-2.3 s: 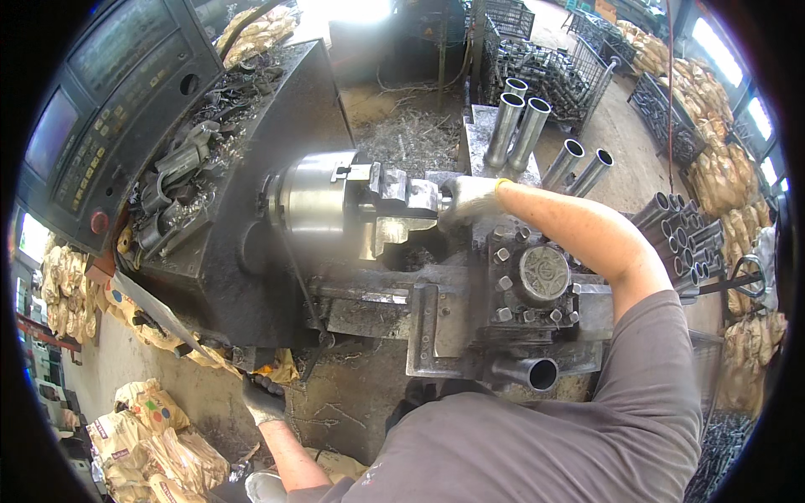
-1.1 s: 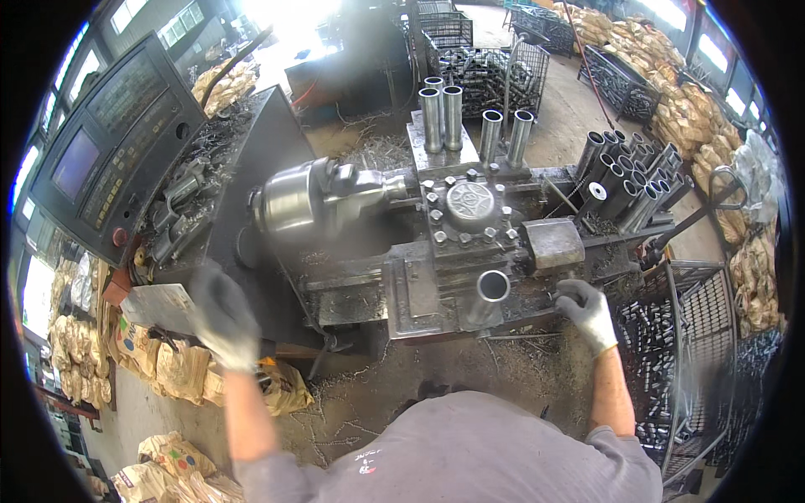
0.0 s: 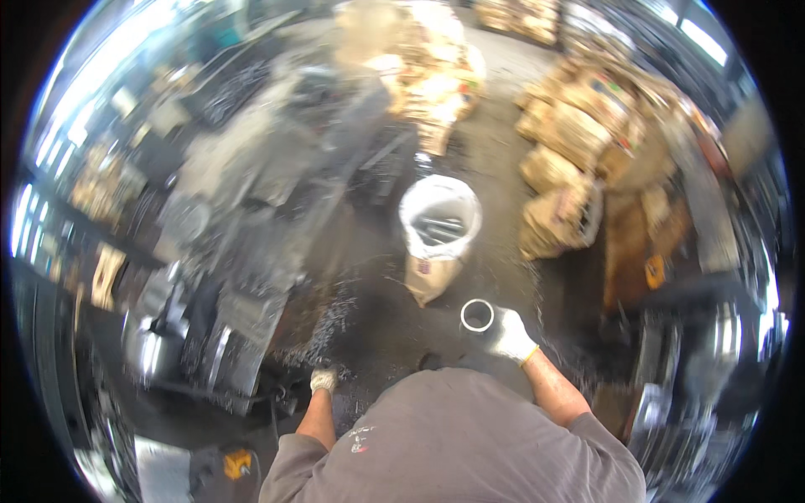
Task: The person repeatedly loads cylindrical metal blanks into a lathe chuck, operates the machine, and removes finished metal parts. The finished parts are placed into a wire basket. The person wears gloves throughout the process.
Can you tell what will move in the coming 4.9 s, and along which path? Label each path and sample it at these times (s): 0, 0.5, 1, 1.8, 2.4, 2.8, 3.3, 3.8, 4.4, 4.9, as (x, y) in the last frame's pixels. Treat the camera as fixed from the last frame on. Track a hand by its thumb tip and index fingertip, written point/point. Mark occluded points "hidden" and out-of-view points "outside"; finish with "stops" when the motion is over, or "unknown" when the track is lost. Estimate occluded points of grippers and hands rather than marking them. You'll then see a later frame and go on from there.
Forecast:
flared steel tube: (478, 322) (288, 261) (252, 245) stops
flared steel tube: hidden (184, 271) (184, 271) (184, 271) (184, 271) (179, 274) (181, 184) (201, 314) (358, 258) hidden
slotted steel half sleeve: hidden hidden hidden hidden hidden hidden hidden (228, 319) (272, 351) (268, 345)
slotted steel half sleeve: hidden hidden hidden hidden hidden hidden (190, 184) (225, 306) (259, 312) (259, 312)
left hand: (345, 364)/(340, 363) (304, 473)/(306, 482) (274, 486)/(277, 480) (167, 329)/(137, 310) (153, 330)/(132, 321) (153, 321)/(133, 313) (152, 322)/(133, 313) (214, 316)/(208, 312) (245, 350)/(257, 329) (237, 348)/(253, 324)
right hand: (469, 333)/(474, 311) (299, 280)/(294, 263) (264, 219)/(258, 220) (193, 222)/(182, 224) (190, 270)/(186, 269) (200, 280)/(207, 274) (199, 197)/(195, 181) (242, 312)/(217, 282) (398, 263)/(394, 252) (281, 267)/(278, 246)

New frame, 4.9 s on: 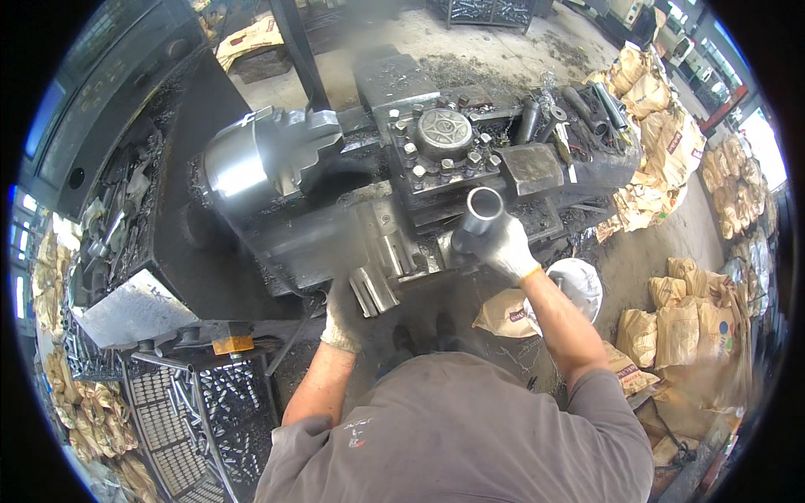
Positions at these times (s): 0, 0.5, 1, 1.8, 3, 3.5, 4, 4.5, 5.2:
flared steel tube: (478, 219) (338, 301) (296, 170) (353, 132) (343, 131) (343, 131) hidden hidden hidden
slotted steel half sleeve: (372, 290) (333, 304) hidden hidden hidden hidden hidden hidden hidden
slotted steel half sleeve: (399, 255) (385, 236) (342, 170) hidden hidden hidden hidden hidden hidden
left hand: (334, 261)/(376, 257) (306, 263)/(335, 263) (297, 232)/(310, 209) (240, 374)/(251, 366) (157, 112)/(128, 96) (362, 383)/(352, 382) (548, 483)/(541, 484) (625, 456)/(632, 448) (613, 458)/(603, 458)
right hand: (461, 244)/(474, 220) (392, 259)/(394, 238) (352, 198)/(326, 143) (384, 149)/(379, 134) (454, 263)/(446, 251) (388, 332)/(378, 323) outside outside outside

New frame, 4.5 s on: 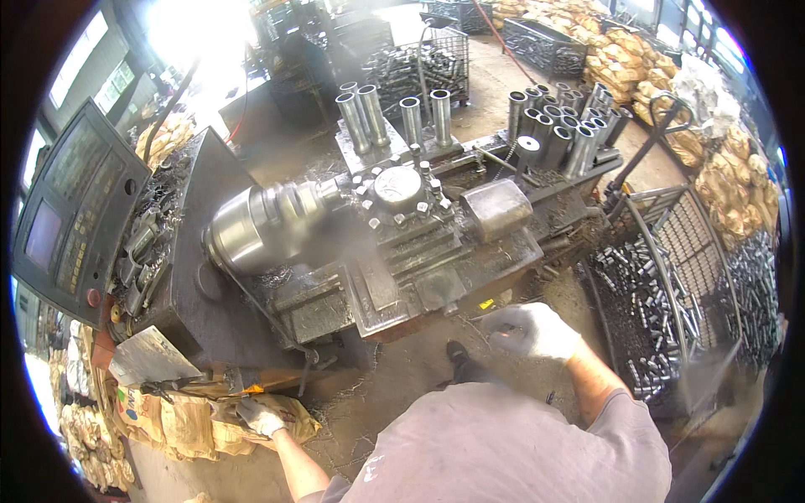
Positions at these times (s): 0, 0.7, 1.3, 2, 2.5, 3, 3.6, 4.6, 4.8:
flared steel tube: (327, 191) (327, 191) (327, 191) (327, 191) (334, 200) (372, 150) (369, 320) (435, 264) (435, 264)
flared steel tube: (353, 123) (353, 123) (366, 130) (258, 166) (347, 286) (392, 244) (379, 259) (336, 280) (313, 314)
steel half sleeve: hidden hidden hidden hidden hidden (383, 145) (396, 327) (368, 313) (367, 302)
left hand: (249, 395)/(242, 398) (267, 399)/(280, 401) (328, 367)/(330, 367) (288, 178)/(260, 172) (370, 272)/(358, 265) (399, 271)/(360, 251) (370, 313)/(374, 311) (312, 276)/(309, 265) (264, 305)/(298, 285)
right hand: (496, 340)/(489, 325) (356, 211)/(352, 213) (337, 121)/(329, 119) (301, 141)/(276, 129) (354, 208)/(355, 208) (404, 146)/(390, 124) (404, 350)/(412, 328) (409, 344)/(406, 322) (377, 322)/(381, 309)

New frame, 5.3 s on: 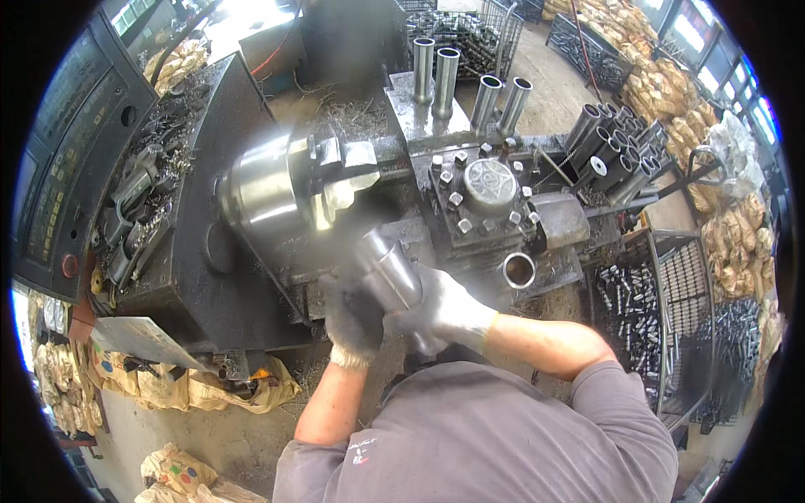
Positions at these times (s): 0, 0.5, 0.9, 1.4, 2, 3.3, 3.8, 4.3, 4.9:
flared steel tube: (512, 273) (512, 273) (512, 273) (512, 273) (512, 273) outside outside outside outside
flared steel tube: (395, 284) (387, 161) (383, 166) (372, 158) (389, 161) hidden hidden hidden hidden
steel half sleeve: (396, 279) (391, 157) hidden hidden hidden hidden hidden hidden hidden
left hand: (328, 273)/(371, 248) (333, 313)/(336, 308) (252, 397)/(263, 390) (243, 390)/(254, 395) (108, 225)/(80, 204) outside (589, 483)/(585, 475) (622, 487)/(617, 482) outside
right hand: (388, 325)/(401, 281) (421, 162)/(404, 147) (396, 175)/(387, 155) (387, 166)/(383, 134) (569, 230)/(567, 217) outside/(406, 496) outside outside outside

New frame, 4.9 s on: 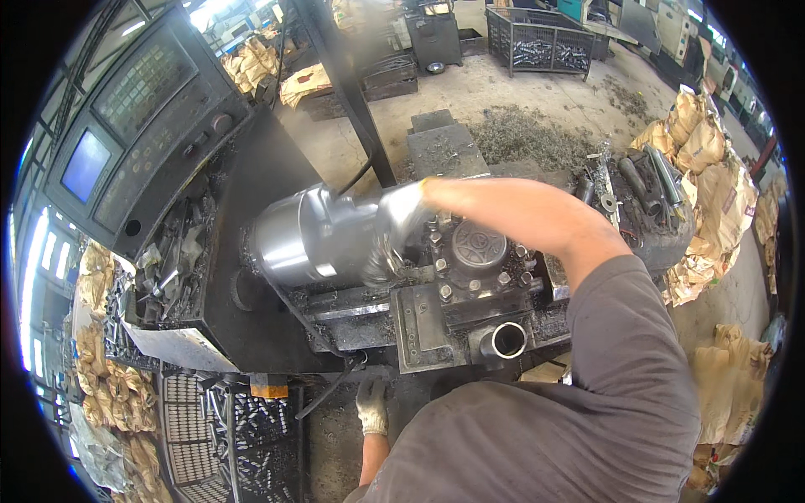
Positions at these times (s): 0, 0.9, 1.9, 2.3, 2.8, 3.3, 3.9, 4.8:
flared steel tube: (397, 211) (395, 209) (407, 351) (582, 403) hidden hidden hidden hidden
flared steel tube: (499, 342) (499, 342) (499, 342) (499, 342) (494, 344) (354, 353) (412, 193) (391, 214)
slotted steel half sleeve: hidden hidden (420, 368) (388, 369) (408, 386) (353, 355) hidden hidden
slotted steel half sleeve: hidden hidden (421, 371) (435, 356) (435, 356) (411, 323) (422, 189) hidden
left hand: (381, 381)/(384, 380) (318, 234)/(295, 197) (419, 339)/(419, 327) (373, 339)/(400, 343) (391, 354)/(415, 357) (332, 319)/(360, 314) (338, 356)/(342, 346) (271, 403)/(278, 399)
right hand: (399, 249)/(391, 240) (418, 238)/(421, 221) (417, 385)/(427, 379) (576, 435)/(580, 433) (477, 359)/(486, 337) (410, 343)/(423, 326) (454, 186)/(441, 169) (406, 214)/(398, 191)

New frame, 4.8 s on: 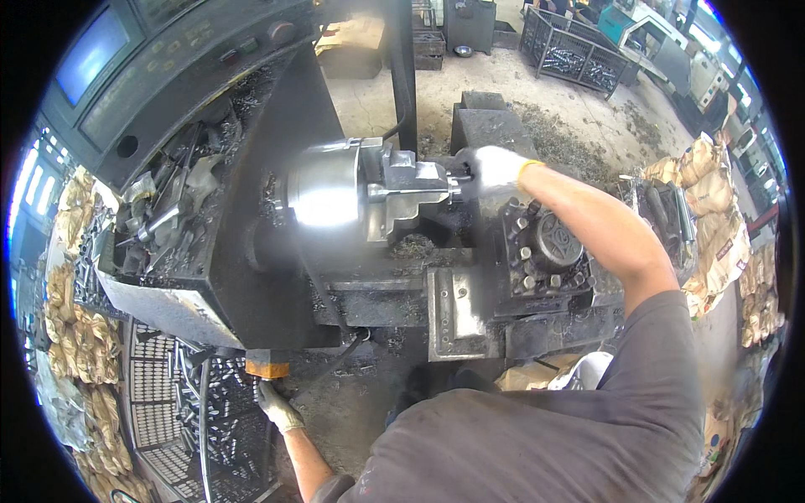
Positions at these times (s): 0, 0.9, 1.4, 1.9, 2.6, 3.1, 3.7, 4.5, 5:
flared steel tube: hidden hidden hidden hidden hidden hidden (192, 369) outside hidden
left hand: (260, 380)/(267, 377) (277, 104)/(244, 64) outside outside outside (209, 475)/(211, 474) (210, 474)/(211, 472) outside outside
right hand: (464, 192)/(454, 165) (487, 379)/(483, 358) (369, 473)/(362, 463) outside (241, 491)/(241, 485) (194, 383)/(198, 380) (193, 371)/(194, 365) outside unknown

